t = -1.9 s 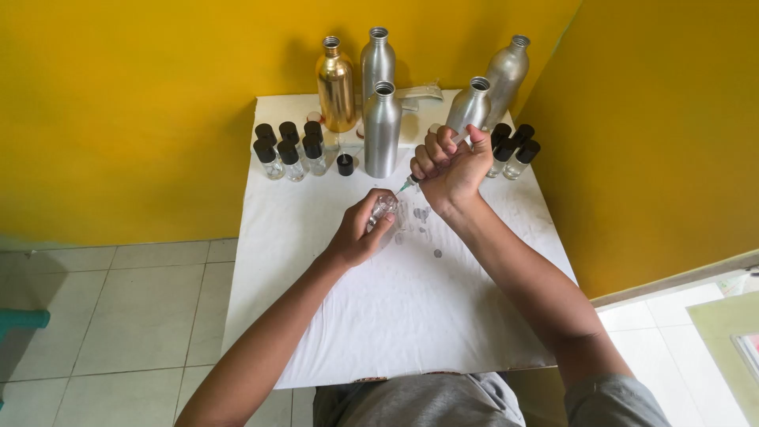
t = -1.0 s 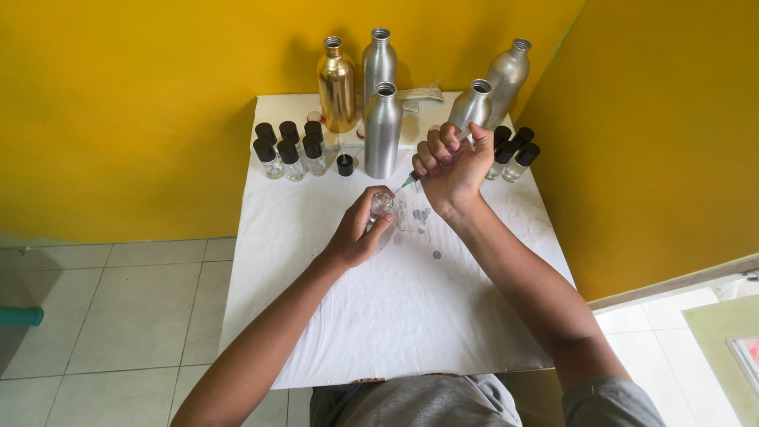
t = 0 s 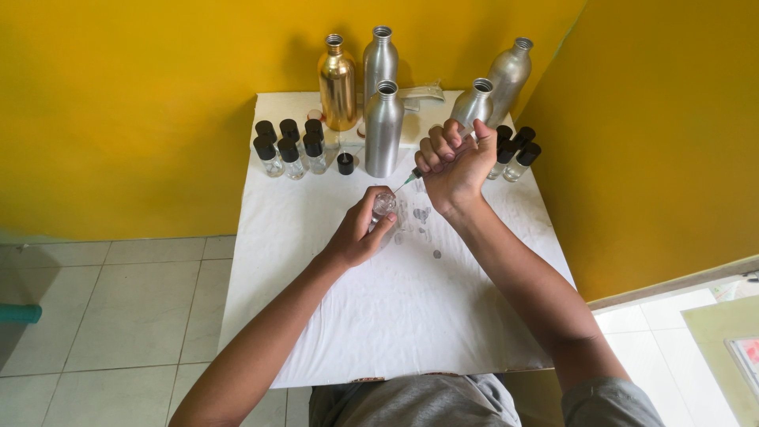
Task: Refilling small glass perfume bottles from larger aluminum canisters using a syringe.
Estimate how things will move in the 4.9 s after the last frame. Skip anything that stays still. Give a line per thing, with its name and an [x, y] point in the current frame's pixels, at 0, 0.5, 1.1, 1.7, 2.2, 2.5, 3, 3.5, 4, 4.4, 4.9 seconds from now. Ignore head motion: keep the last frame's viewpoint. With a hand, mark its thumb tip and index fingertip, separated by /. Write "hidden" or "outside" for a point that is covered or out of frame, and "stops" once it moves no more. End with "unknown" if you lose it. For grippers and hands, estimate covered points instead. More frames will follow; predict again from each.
syringe with green needle hub: [441, 153] [456, 111] [415, 52] [385, 65] [383, 62] [382, 64] [380, 65] [377, 57] [373, 59] [370, 62] [386, 54]
left hand: [393, 215]/[394, 203] [383, 207]/[382, 191] [382, 207]/[383, 191] [382, 209]/[383, 194] [384, 211]/[384, 195] [383, 211]/[384, 195] [385, 214]/[386, 199] stops
right hand: [479, 120]/[464, 146] [491, 89]/[464, 86] [449, 25]/[415, 19] [392, 36]/[370, 39] [383, 29]/[368, 40] [382, 36]/[368, 45] [380, 33]/[363, 50] [375, 26]/[364, 47] [369, 28]/[354, 42] [365, 27]/[351, 44] [401, 15]/[374, 11]

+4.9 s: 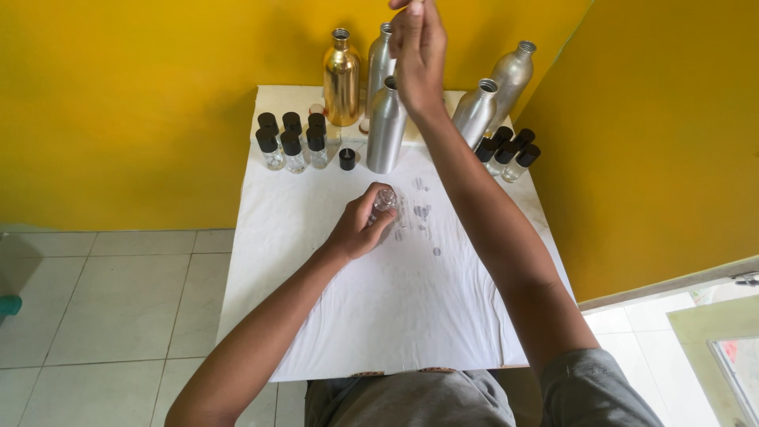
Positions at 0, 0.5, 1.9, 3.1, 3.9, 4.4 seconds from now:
syringe with green needle hub: [400, 47] [469, 78] [422, 138] [441, 144] stops
right hand: [417, 9]/[389, 4] [519, 42]/[495, 42] [450, 101]/[433, 106] [467, 99]/[455, 134] [465, 102]/[455, 135] [463, 104]/[454, 135]

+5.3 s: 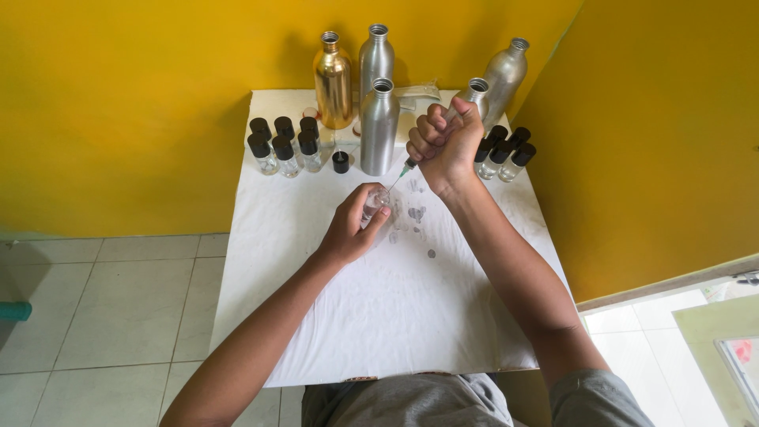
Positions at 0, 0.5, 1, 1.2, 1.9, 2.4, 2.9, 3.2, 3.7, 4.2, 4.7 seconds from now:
small clear glass bottle: [376, 205] [361, 190] [360, 190] [360, 191] [358, 190] [357, 189] [357, 192] [356, 191] [361, 195] [366, 198] [369, 200]
syringe with green needle hub: [432, 139] [439, 75] [401, 41] [386, 54] [370, 61] [372, 52] [377, 50] [371, 52] [396, 37] [432, 122] [427, 136]
left hand: [386, 210]/[386, 196] [375, 198]/[363, 176] [373, 198]/[362, 177] [374, 199]/[362, 176] [369, 198]/[362, 178] [366, 201]/[360, 178] [367, 202]/[360, 181] [366, 204]/[361, 181] [370, 209]/[367, 183] [375, 211]/[377, 190] [377, 214]/[381, 193]
right hand: [460, 99]/[450, 128] [464, 64]/[439, 68] [413, 8]/[393, 26] [394, 22]/[366, 33] [368, 31]/[354, 46] [371, 28]/[358, 43] [380, 16]/[361, 34] [370, 24]/[358, 41] [412, 19]/[387, 22] [467, 90]/[442, 98] [458, 107]/[436, 115]

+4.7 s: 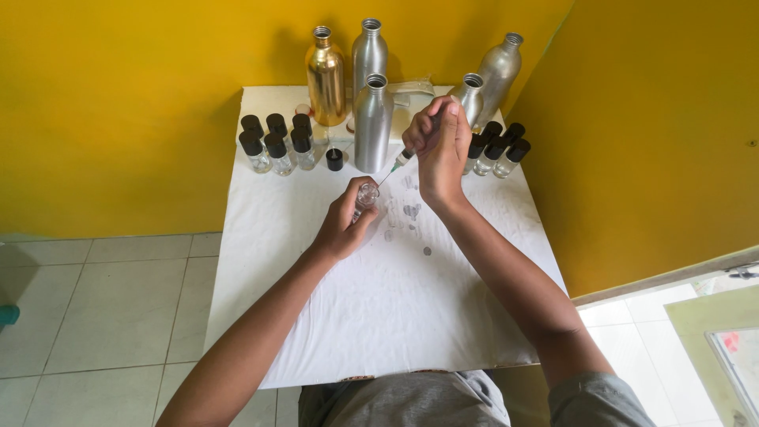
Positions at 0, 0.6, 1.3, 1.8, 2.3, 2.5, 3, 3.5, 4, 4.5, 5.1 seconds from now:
small clear glass bottle: [365, 198] [373, 202] [380, 212] [380, 210] [380, 208] [382, 209] [381, 206] [372, 202] [358, 189] stops
syringe with green needle hub: [423, 133] [411, 136] [433, 148] [433, 147] [433, 147] [433, 147] [433, 147] [438, 140] [460, 51] [396, 43] [375, 52]
left hand: [374, 212]/[378, 191] [380, 208]/[385, 195] [393, 217]/[394, 203] [388, 212]/[393, 197] [390, 217]/[392, 202] [392, 220]/[392, 204] [389, 215]/[391, 199] [384, 208]/[382, 194] [372, 196]/[366, 182] stops
right hand: [455, 104]/[432, 111] [440, 96]/[409, 122] [460, 102]/[446, 142] [462, 102]/[449, 141] [462, 103]/[451, 139] [462, 104]/[451, 140] [460, 105]/[451, 141] [475, 99]/[456, 131] [504, 27]/[471, 16] [414, 15]/[389, 8] [375, 18]/[356, 30]

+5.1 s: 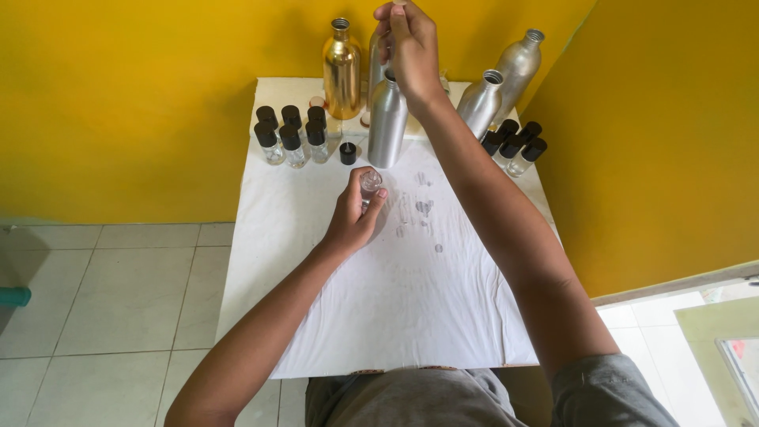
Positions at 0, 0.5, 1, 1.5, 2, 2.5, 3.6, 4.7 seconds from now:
small clear glass bottle: [370, 184] [370, 185] [373, 188] [373, 188] [375, 191] [377, 193] [379, 192] [384, 196]
syringe with green needle hub: [394, 43] [396, 44] [398, 45] [390, 37] [403, 38] [410, 35] [439, 127] [429, 128]
left hand: [384, 192]/[378, 175] [384, 194]/[379, 177] [385, 195]/[381, 179] [387, 198]/[382, 181] [387, 201]/[382, 183] [389, 202]/[386, 184] [394, 201]/[391, 190] [398, 203]/[394, 193]
right hand: [396, 8]/[376, 20] [398, 20]/[380, 29] [399, 13]/[381, 23] [393, 10]/[376, 24] outside/[403, 10] outside/[402, 17] [470, 94]/[455, 100] [454, 85]/[428, 109]

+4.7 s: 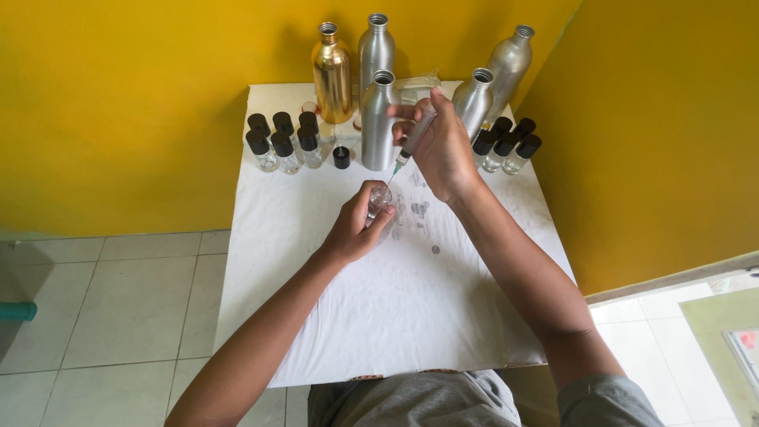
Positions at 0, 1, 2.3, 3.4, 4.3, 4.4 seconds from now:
syringe with green needle hub: [419, 132] [435, 147] [435, 144] [450, 79] [386, 27] [384, 36]
left hand: [392, 208]/[388, 197] [397, 210]/[398, 197] [397, 210]/[394, 196] [372, 203]/[377, 183] stops
right hand: [441, 87]/[417, 113] [462, 103]/[451, 140] [463, 103]/[455, 138] [489, 43]/[454, 39] outside outside/[361, 1]

